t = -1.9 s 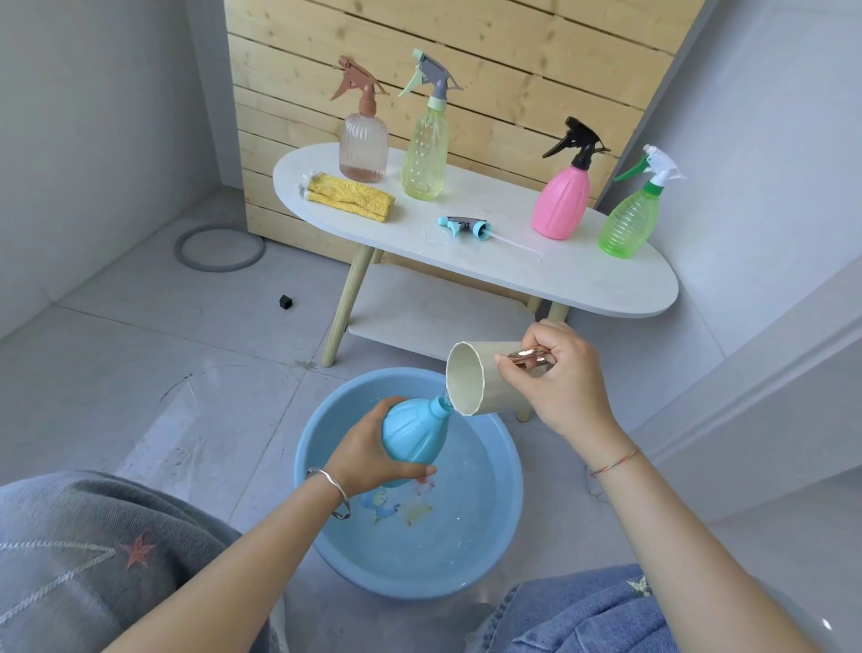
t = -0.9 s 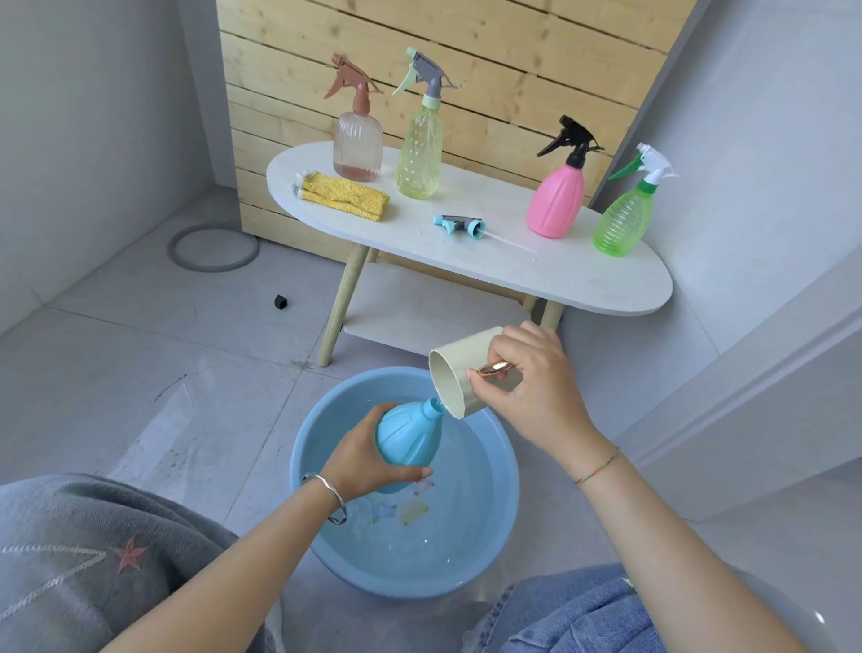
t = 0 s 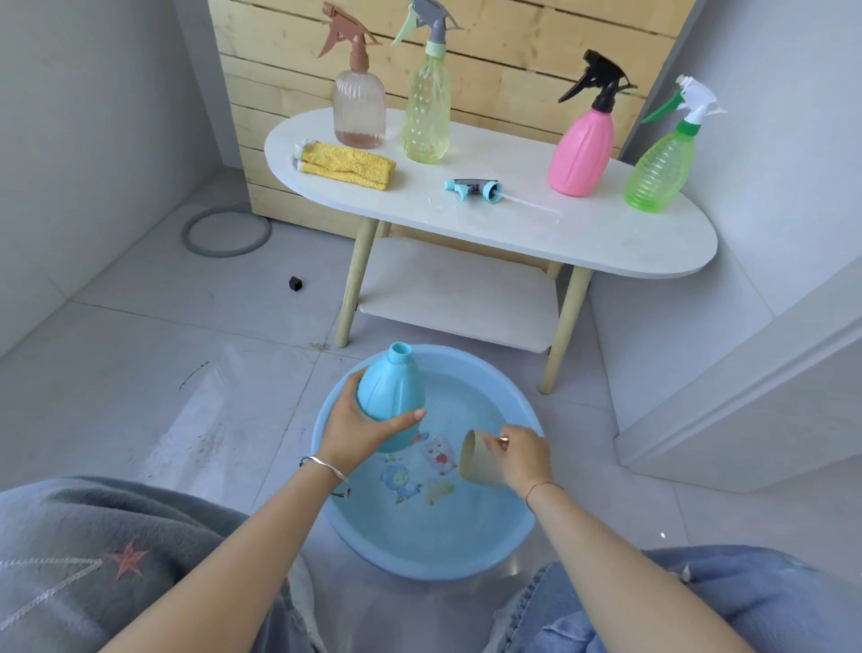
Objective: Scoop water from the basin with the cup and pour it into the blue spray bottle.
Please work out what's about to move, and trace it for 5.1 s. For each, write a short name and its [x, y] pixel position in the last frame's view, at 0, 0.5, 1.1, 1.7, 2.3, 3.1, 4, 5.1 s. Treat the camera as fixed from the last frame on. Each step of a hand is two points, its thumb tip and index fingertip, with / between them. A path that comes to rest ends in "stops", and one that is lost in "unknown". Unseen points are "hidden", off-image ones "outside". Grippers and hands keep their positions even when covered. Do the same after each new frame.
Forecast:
blue spray bottle: [392, 394] [386, 392] [378, 378] [414, 392] [424, 403] [427, 410] [432, 415] [431, 417]
cream cup with metal ring handle: [482, 458] [448, 486] [460, 414] [512, 351] [511, 362] [518, 352] [506, 355] [486, 355]
left hand: [420, 414]/[384, 374] [416, 410]/[376, 370] [412, 395]/[362, 353] [444, 419]/[406, 362] [451, 441]/[418, 373] [452, 446]/[421, 382] [456, 453]/[426, 387] [457, 454]/[426, 391]
right hand: [487, 431]/[505, 452] [450, 473]/[463, 488] [490, 394]/[510, 415] [558, 322]/[586, 346] [540, 327]/[581, 349] [542, 315]/[588, 335] [519, 328]/[561, 340] [494, 342]/[530, 349]

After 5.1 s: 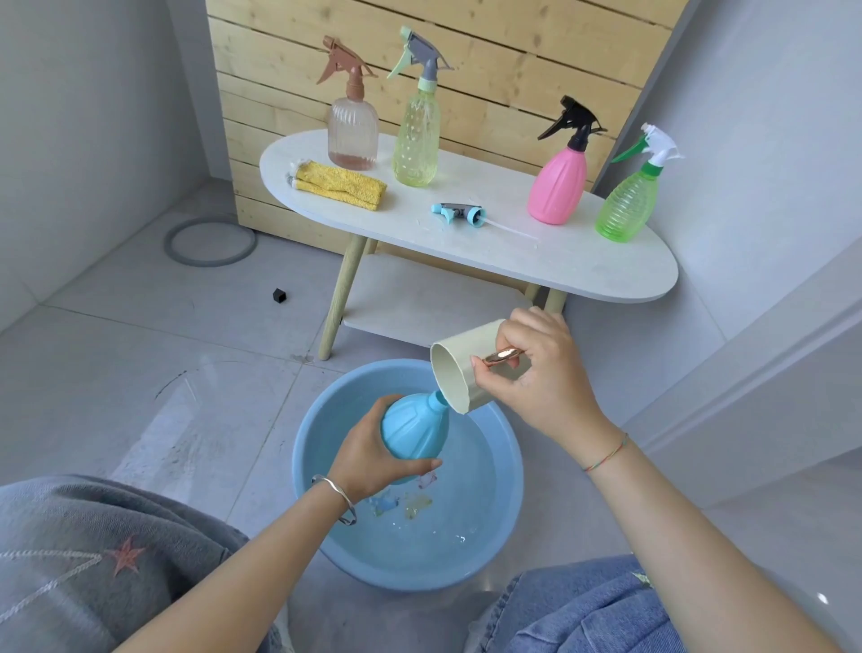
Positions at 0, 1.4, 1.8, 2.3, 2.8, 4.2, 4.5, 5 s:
blue spray bottle: [415, 427] [377, 407] [380, 402] [414, 410] [423, 419] [415, 419] stops
cream cup with metal ring handle: [470, 366] [436, 488] [460, 413] [502, 361] [496, 366] [494, 352] [492, 352] [481, 349]
left hand: [439, 462]/[410, 402] [406, 428]/[369, 381] [411, 423]/[373, 378] [442, 439]/[408, 380] [450, 456]/[418, 389] [444, 452]/[413, 392] stops
right hand: [477, 355]/[510, 362] [443, 465]/[462, 474] [498, 393]/[502, 400] [543, 329]/[582, 356] [532, 332]/[575, 351] [513, 325]/[556, 339] [509, 326]/[552, 341] [489, 337]/[530, 344]

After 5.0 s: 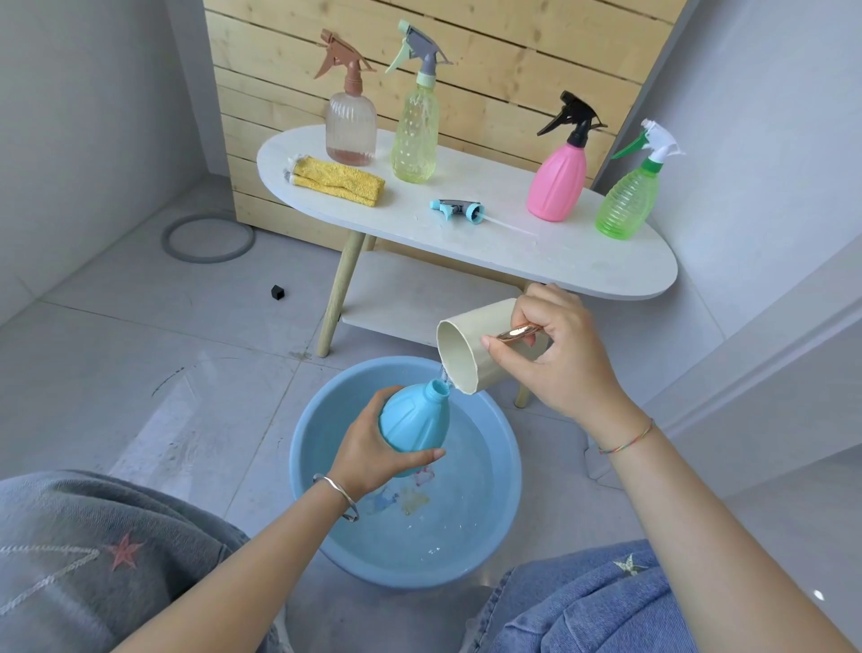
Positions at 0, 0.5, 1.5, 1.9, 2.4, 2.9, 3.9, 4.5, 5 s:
blue spray bottle: [414, 419] [413, 419] [388, 405] [384, 403] [379, 385] [388, 385] [407, 411] stops
cream cup with metal ring handle: [478, 346] [463, 347] [447, 479] [424, 508] [423, 442] [484, 364] [477, 360] [475, 353] [470, 353]
left hand: [441, 452]/[411, 394] [444, 451]/[410, 393] [421, 432]/[381, 383] [415, 430]/[375, 381] [414, 408]/[370, 361] [425, 415]/[380, 359] [438, 442]/[403, 382] stops
right hand: [487, 334]/[527, 340] [462, 350]/[499, 354] [454, 459]/[470, 472] [425, 487]/[442, 494] [449, 427]/[473, 437] [531, 342]/[546, 353] [501, 328]/[541, 345] [496, 323]/[535, 339] [483, 329]/[523, 342]

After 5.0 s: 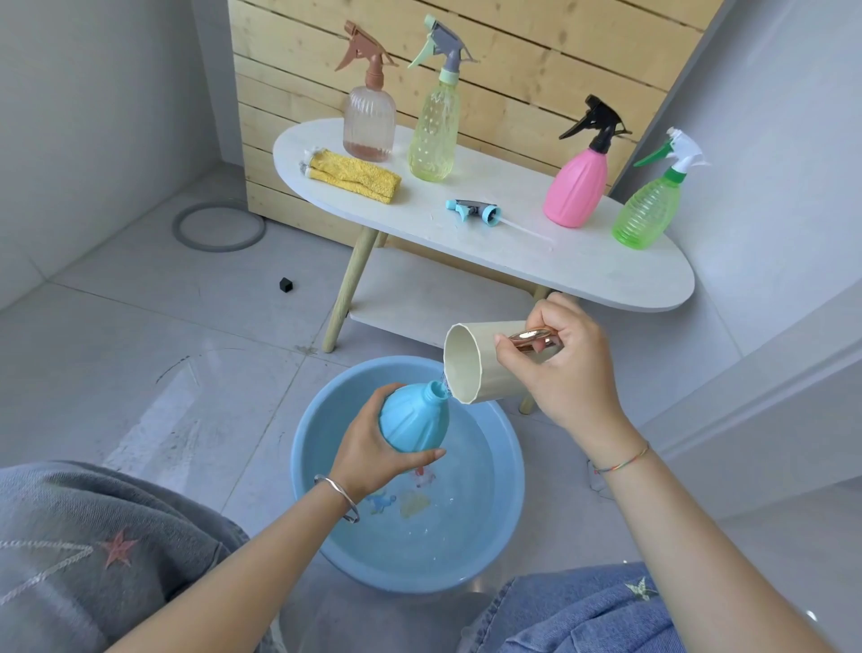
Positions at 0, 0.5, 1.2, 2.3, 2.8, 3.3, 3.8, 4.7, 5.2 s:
blue spray bottle: [414, 417] [414, 419] [410, 419] [390, 416] [383, 409] [390, 408] [404, 417] stops
cream cup with metal ring handle: [485, 361] [476, 357] [461, 355] [439, 516] [424, 484] [480, 373] [481, 375] [475, 369] [479, 364]
left hand: [443, 453]/[409, 390] [443, 453]/[410, 391] [440, 451]/[406, 391] [422, 446]/[385, 393] [416, 435]/[375, 385] [424, 435]/[384, 383] [436, 448]/[399, 389] stops
right hand: [499, 336]/[541, 352] [487, 339]/[523, 351] [475, 336]/[512, 352] [438, 498]/[448, 500] [453, 470]/[466, 478] [526, 356]/[536, 369] [519, 342]/[541, 358] [494, 336]/[535, 354] [501, 336]/[540, 351]

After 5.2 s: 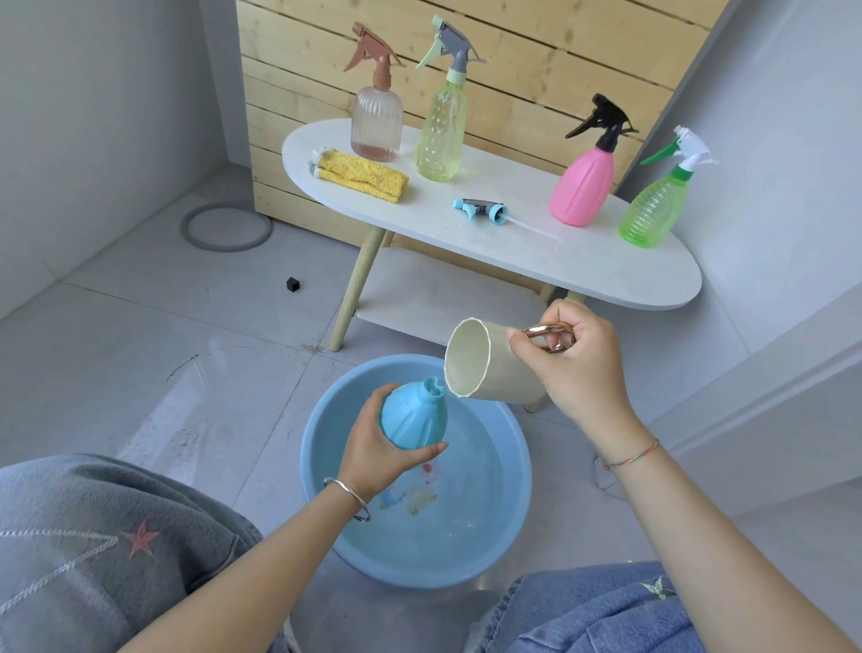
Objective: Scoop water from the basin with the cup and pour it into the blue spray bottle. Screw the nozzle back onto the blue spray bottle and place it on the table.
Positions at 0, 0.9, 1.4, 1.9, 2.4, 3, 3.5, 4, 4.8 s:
blue spray bottle: [414, 416] [412, 395] [420, 352] [481, 246] [516, 202] [510, 199] [466, 182] [469, 186] [496, 196]
cream cup with metal ring handle: [489, 361] [512, 372] [527, 364] [641, 256] [626, 236] [622, 211] stops
blue and grey spray nozzle: [481, 210] [481, 210] [481, 210] [481, 210] hidden hidden [498, 202] [544, 85] [527, 106]
left hand: [445, 446]/[408, 390] [446, 424]/[407, 366] [460, 376]/[417, 318] [525, 260]/[471, 217] [552, 214]/[502, 178] [544, 210]/[497, 175] [496, 194]/[459, 159] [495, 197]/[462, 167] [518, 209]/[490, 178]
right hand: [511, 332]/[550, 347] [513, 370]/[543, 373] [548, 348]/[589, 364] [703, 248]/[719, 273] [668, 235]/[670, 252] [643, 201]/[665, 195] [493, 204]/[501, 210] [540, 105]/[535, 108] [515, 126]/[523, 113]

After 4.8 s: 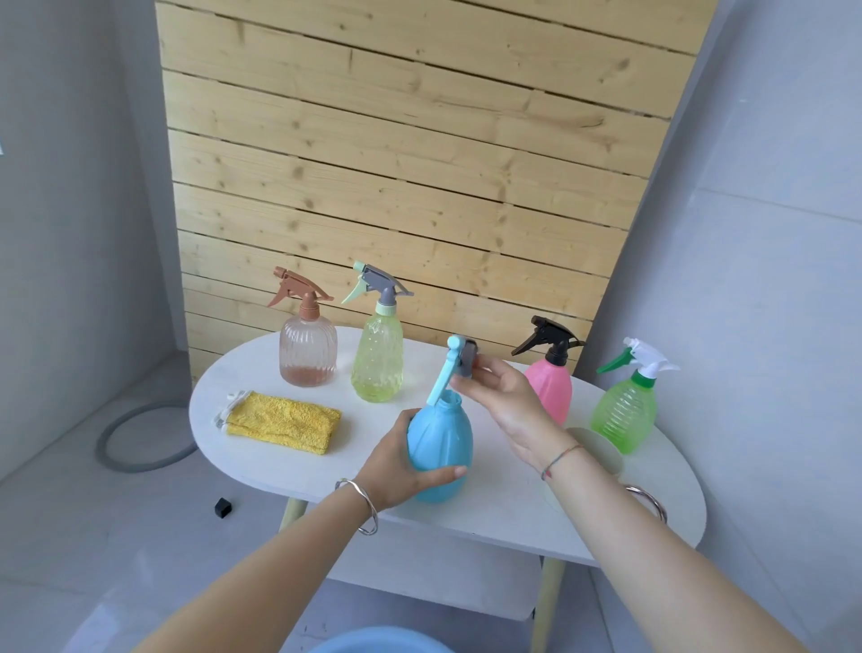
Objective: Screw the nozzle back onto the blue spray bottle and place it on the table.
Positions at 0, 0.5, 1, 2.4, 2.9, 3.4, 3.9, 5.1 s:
blue spray bottle: [440, 446] [440, 449] [442, 449] [442, 448] [448, 451] [456, 444] [458, 444] [464, 378]
blue and grey spray nozzle: [458, 361] [447, 384] [447, 367] [467, 388] [476, 386] [485, 380] [485, 381] [477, 311]
left hand: [466, 470]/[432, 416] [467, 470]/[435, 416] [465, 470]/[434, 417] [465, 472]/[433, 418] [466, 474]/[434, 428] [485, 461]/[439, 418] [487, 460]/[436, 421] [405, 352]/[429, 365]
right hand: [449, 380]/[455, 363] [437, 408]/[448, 388] [442, 410]/[446, 393] [486, 409]/[487, 380] [452, 411]/[459, 385] [457, 400]/[467, 393] [457, 400]/[466, 384] [439, 387]/[481, 351]

